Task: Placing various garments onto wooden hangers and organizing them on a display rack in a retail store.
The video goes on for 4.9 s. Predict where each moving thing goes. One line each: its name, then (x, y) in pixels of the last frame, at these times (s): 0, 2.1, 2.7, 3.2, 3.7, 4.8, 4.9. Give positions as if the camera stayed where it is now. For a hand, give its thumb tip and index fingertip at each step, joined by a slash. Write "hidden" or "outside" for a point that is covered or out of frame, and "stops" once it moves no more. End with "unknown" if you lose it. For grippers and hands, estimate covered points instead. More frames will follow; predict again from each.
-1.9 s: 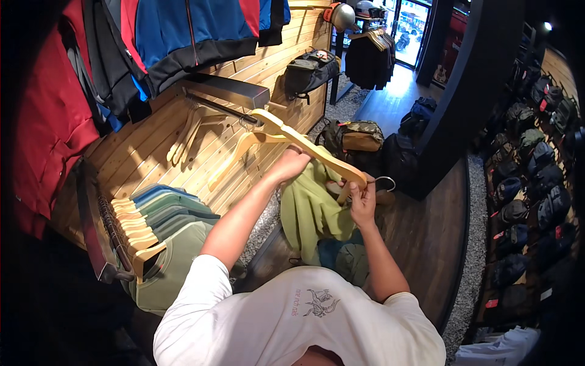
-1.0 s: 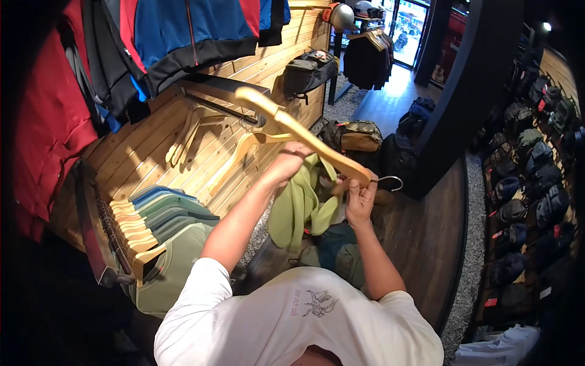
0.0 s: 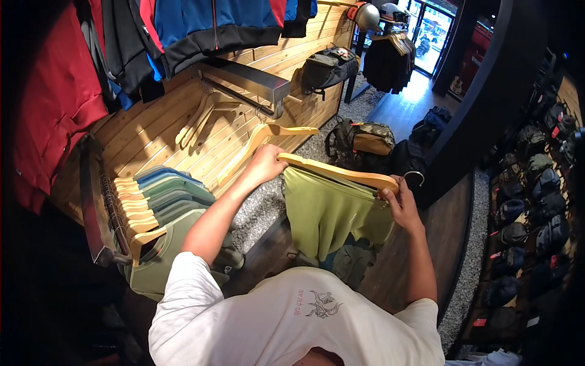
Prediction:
lime green T-shirt: (331, 210) (346, 203) (353, 199) (360, 201) (341, 220) (332, 225) (330, 225)
wooden hanger: (377, 181) (389, 168) (386, 145) (381, 152) (348, 177) (344, 191) (343, 190)
left hand: (281, 161)/(288, 156) (317, 161)/(315, 155) (348, 188)/(342, 180) (320, 198)/(314, 188) (325, 190)/(318, 182) (322, 199)/(314, 197) (319, 199)/(310, 197)
right hand: (385, 190)/(386, 179) (392, 174)/(394, 172) (389, 150)/(386, 149) (386, 155)/(384, 158) (381, 161)/(367, 164) (390, 165)/(396, 164) (384, 162)/(390, 159)

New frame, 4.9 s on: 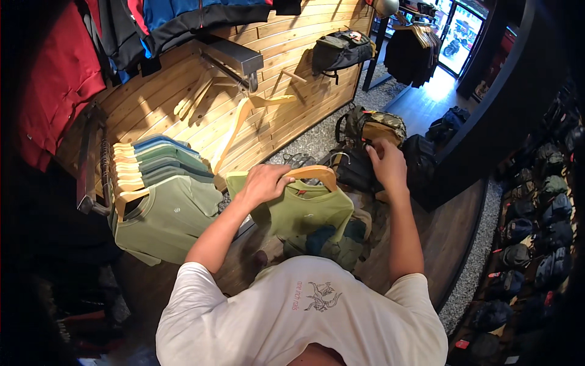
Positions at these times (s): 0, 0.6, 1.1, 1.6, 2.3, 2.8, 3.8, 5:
lime green T-shirt: (302, 209) (283, 212) (285, 202) (287, 205) (287, 208) (277, 200) (196, 271) (175, 234)
wooden hanger: (320, 173) (308, 180) (306, 168) (308, 171) (297, 156) (272, 136) (141, 255) (128, 204)
left hand: (292, 179)/(285, 176) (286, 182)/(278, 178) (281, 177)/(273, 174) (283, 179)/(277, 175) (273, 173)/(267, 166) (218, 219)/(214, 215) (131, 240)/(137, 225) (134, 218)/(124, 208)
right hand: (370, 149)/(379, 146) (324, 179)/(325, 172) (328, 160)/(326, 159) (365, 146)/(364, 144) (313, 172)/(318, 159) (288, 146)/(291, 132) (174, 246)/(172, 229) (144, 202)/(145, 179)

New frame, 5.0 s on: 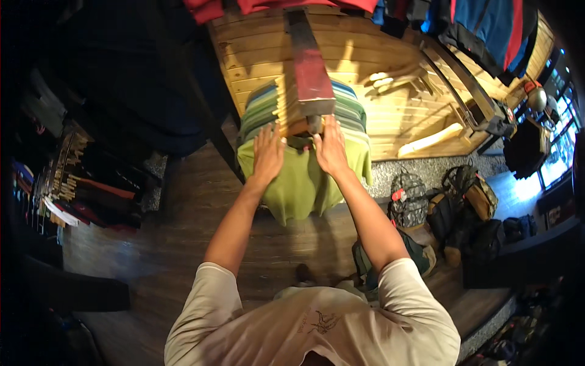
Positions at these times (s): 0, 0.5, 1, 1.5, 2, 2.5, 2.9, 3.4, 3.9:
dark olive printed T-shirt: (403, 275) (403, 275) (403, 275) (393, 278) (447, 252) (484, 224) (458, 205) (470, 223) (470, 219)
left hand: (284, 141)/(277, 123) (329, 176)/(336, 157) (384, 235)/(386, 232) (383, 250)/(382, 249) (413, 253)/(417, 244) (471, 211)/(473, 207) (489, 202)/(492, 196) (448, 205)/(447, 201) (468, 201)/(479, 200)
right hand: (315, 136)/(330, 116) (384, 185)/(384, 176) (399, 262)/(401, 263) (392, 274)/(395, 275) (450, 249)/(446, 247) (503, 246)/(504, 251) (479, 206)/(488, 202) (506, 202)/(503, 197) (482, 208)/(479, 203)

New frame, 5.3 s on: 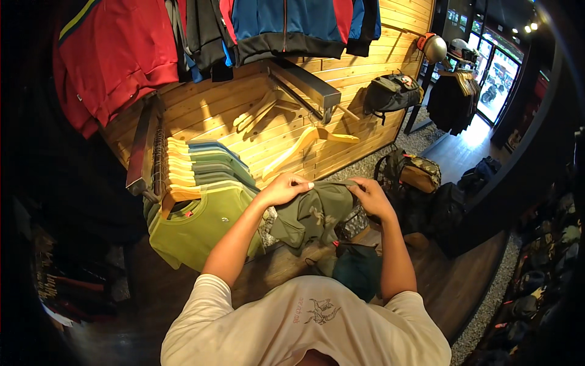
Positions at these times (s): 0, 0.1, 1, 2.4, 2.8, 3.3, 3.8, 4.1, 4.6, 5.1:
dark olive printed T-shirt: (311, 212) (313, 213) (277, 228) (328, 239) (333, 231) (330, 229) (338, 233) (349, 226) (343, 222) (340, 219)
wooden hanger: (313, 135) (313, 135) (320, 135) (375, 201) (384, 198) (443, 190) (388, 202) (403, 192) (391, 199) (394, 176)
left hand: (314, 187)/(312, 189) (313, 191)/(312, 190) (282, 202)/(285, 204) (307, 216)/(306, 213) (337, 196)/(342, 201) (343, 188)/(343, 197) (317, 177)/(320, 179) (300, 181)/(308, 176) (303, 181)/(308, 173) (294, 190)/(294, 178)
right hand: (346, 186)/(343, 186) (342, 183)/(341, 184) (323, 146)/(333, 131) (369, 215)/(370, 216) (383, 207)/(385, 202) (432, 197)/(429, 189) (383, 210)/(381, 199) (401, 198)/(400, 193) (391, 205)/(396, 201) (393, 188)/(391, 179)

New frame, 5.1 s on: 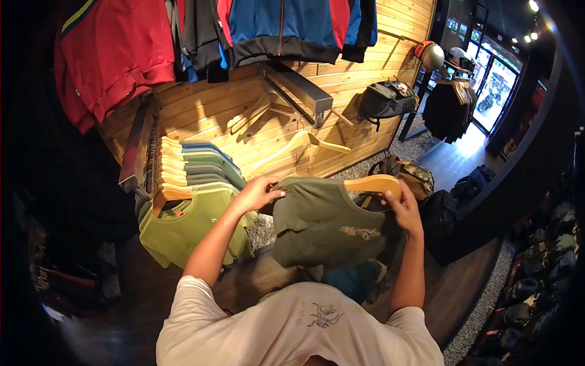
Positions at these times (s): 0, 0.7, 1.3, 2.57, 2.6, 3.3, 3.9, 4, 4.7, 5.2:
dark olive printed T-shirt: (329, 224) (289, 232) (226, 264) (222, 246) (220, 244) (199, 243) (196, 238) stops
dark teal T-shirt: (352, 279) (352, 279) (352, 279) (352, 279) (352, 279) (352, 279) (352, 279) (352, 279) (352, 279) (365, 247)
wooden hanger: (384, 184) (308, 191) (195, 233) (180, 212) (180, 208) (164, 208) stops
left hand: (285, 193)/(286, 181) (229, 204)/(230, 190) (191, 247)/(184, 244) (181, 225)/(177, 224) (179, 223)/(174, 220) (188, 230)/(187, 221) (302, 238)/(305, 233) (310, 244)/(312, 241) (325, 263)/(327, 262) (331, 267)/(327, 276)
right hand: (384, 195)/(381, 186) (316, 198)/(313, 193) (193, 219)/(193, 213) (190, 199)/(191, 183) (190, 202)/(191, 186) (222, 224)/(220, 211) (345, 250)/(347, 242) (349, 252)/(350, 245) (338, 286)/(347, 282) (347, 276)/(348, 276)

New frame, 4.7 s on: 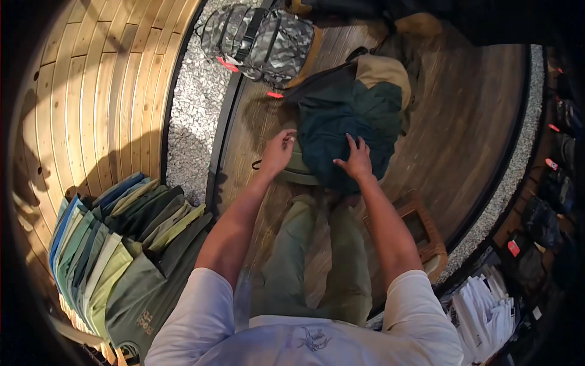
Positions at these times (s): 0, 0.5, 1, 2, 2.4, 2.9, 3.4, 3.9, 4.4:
dark teal T-shirt: (347, 133) (348, 132) (347, 237) (158, 358) (203, 337) outside outside outside outside
left hand: (293, 138)/(294, 132) (306, 144)/(312, 153) (349, 208)/(385, 177) unknown
right hand: (342, 154)/(351, 137) (344, 171)/(346, 170) (391, 241)/(437, 195) unknown

